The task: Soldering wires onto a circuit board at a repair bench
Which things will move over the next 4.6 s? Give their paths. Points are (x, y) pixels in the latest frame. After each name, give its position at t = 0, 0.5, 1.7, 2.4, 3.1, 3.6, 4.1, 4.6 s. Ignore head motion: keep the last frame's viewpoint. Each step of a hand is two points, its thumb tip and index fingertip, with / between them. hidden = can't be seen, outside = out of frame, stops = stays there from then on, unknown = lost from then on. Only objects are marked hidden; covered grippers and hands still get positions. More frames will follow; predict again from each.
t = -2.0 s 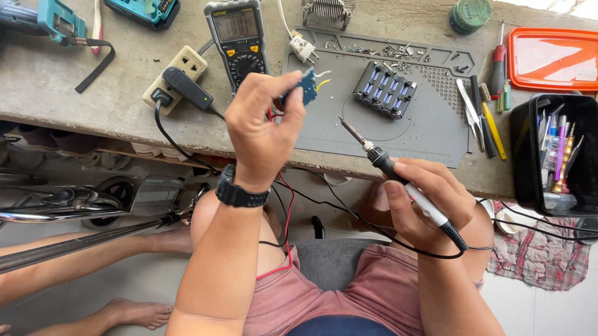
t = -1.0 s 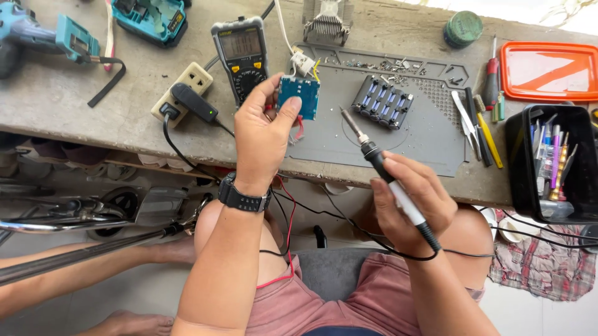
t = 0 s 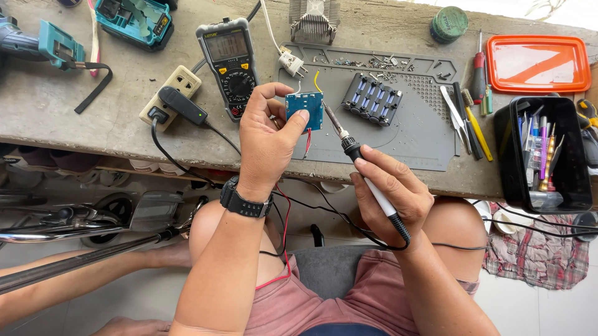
blue circuit board with wires: (305, 111) (293, 95) (310, 105) (312, 107) (302, 101) (311, 108) (316, 112) (316, 111)
black and white soldering iron: (366, 175) (391, 174) (377, 175) (377, 174) (404, 186) (406, 172) (415, 158) (409, 165)
left hand: (303, 111)/(290, 91) (291, 100)/(280, 88) (311, 108)/(294, 91) (314, 109)/(299, 94) (302, 107)/(284, 88) (309, 106)/(295, 84) (314, 110)/(302, 86) (314, 113)/(303, 92)
right hand: (356, 172)/(357, 167) (376, 171)/(386, 163) (364, 178)/(371, 168) (363, 176)/(370, 166) (404, 192)/(411, 177) (409, 178)/(407, 161) (423, 161)/(421, 149) (408, 166)/(412, 156)

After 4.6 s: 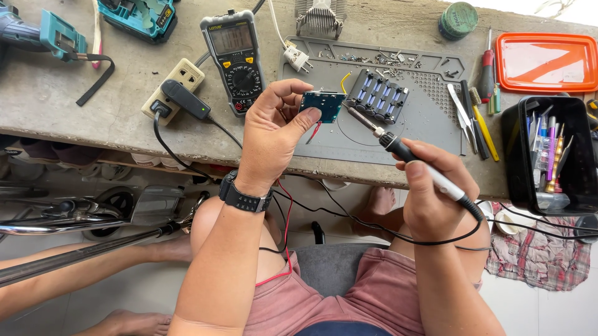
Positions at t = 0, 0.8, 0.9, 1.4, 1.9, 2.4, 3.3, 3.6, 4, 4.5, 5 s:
blue circuit board with wires: (321, 106) (323, 109) (322, 110) (315, 102) (303, 102) (312, 106) (317, 108) (311, 109) (307, 103) (309, 102) (296, 93)
black and white soldering iron: (415, 163) (421, 153) (421, 153) (425, 152) (405, 163) (401, 168) (396, 168) (406, 175) (409, 177) (395, 176) (383, 175)
left hand: (320, 108)/(308, 86) (322, 107)/(309, 84) (321, 108)/(310, 85) (313, 102)/(302, 83) (301, 97)/(290, 77) (314, 103)/(302, 80) (319, 109)/(311, 88) (312, 109)/(308, 88) (307, 101)/(297, 78) (307, 100)/(295, 81) (291, 92)/(278, 75)
right hand: (414, 164)/(418, 154) (433, 155)/(429, 145) (434, 155)/(431, 144) (436, 152)/(431, 144) (398, 158)/(403, 149) (389, 167)/(398, 156) (383, 167)/(392, 158) (389, 175)/(399, 166) (398, 173)/(409, 162) (383, 174)/(393, 163) (366, 167)/(372, 161)

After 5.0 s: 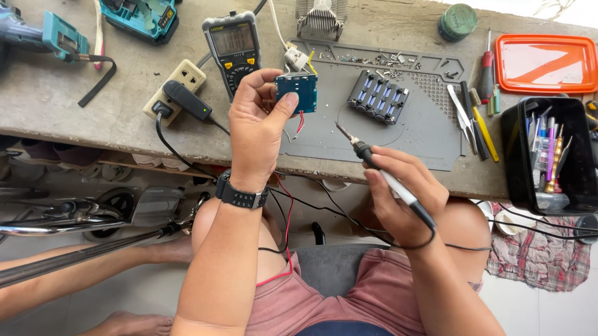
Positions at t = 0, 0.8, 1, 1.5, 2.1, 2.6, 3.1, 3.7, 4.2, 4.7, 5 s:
blue circuit board with wires: (297, 93) (305, 104) (307, 104) (309, 105) (304, 98) (316, 111) (315, 112) (304, 104) (305, 112) stops
black and white soldering iron: (384, 175) (378, 175) (376, 172) (373, 170) (405, 160) (411, 158) (409, 154) (413, 156) (400, 163) stops
left hand: (292, 92)/(279, 75) (302, 100)/(290, 80) (302, 99)/(290, 82) (305, 101)/(291, 84) (300, 94)/(287, 74) (310, 105)/(305, 80) (310, 105)/(306, 80) (300, 98)/(297, 76) (301, 103)/(299, 82) stops
right hand: (368, 167)/(373, 161) (365, 184)/(375, 172) (364, 181)/(372, 170) (361, 178)/(366, 169) (410, 168)/(408, 154) (422, 157)/(416, 150) (420, 154)/(415, 147) (421, 153)/(419, 148) (404, 162)/(404, 154) stops

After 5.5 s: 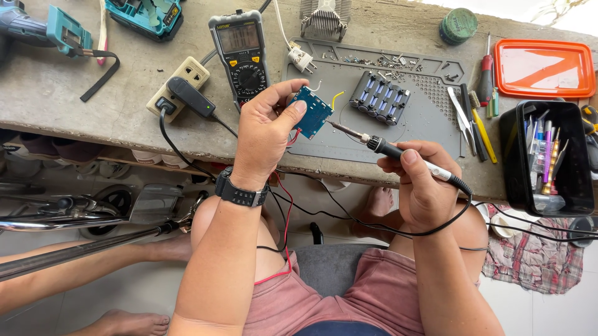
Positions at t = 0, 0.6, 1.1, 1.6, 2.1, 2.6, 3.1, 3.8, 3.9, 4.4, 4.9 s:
blue circuit board with wires: (310, 112) (310, 113) (311, 114) (310, 112) (312, 113) (311, 112) (312, 117) (312, 116) (313, 116) (303, 112) (280, 105)
black and white soldering iron: (400, 155) (403, 151) (400, 152) (400, 153) (402, 152) (400, 154) (402, 152) (404, 152) (401, 152) (417, 159) (385, 150)
left hand: (304, 101)/(303, 81) (303, 102)/(303, 81) (305, 102)/(305, 82) (305, 103)/(305, 81) (308, 103)/(309, 81) (309, 102)/(308, 81) (306, 105)/(307, 85) (307, 105)/(309, 84) (308, 104)/(309, 83) (298, 102)/(298, 80) (271, 96)/(272, 76)
right hand: (407, 156)/(403, 150) (413, 152)/(407, 146) (410, 151)/(404, 145) (408, 150)/(403, 146) (413, 149)/(406, 145) (408, 150)/(402, 146) (414, 149)/(406, 145) (414, 149)/(407, 145) (412, 149)/(405, 145) (424, 159)/(422, 149) (373, 142)/(376, 133)

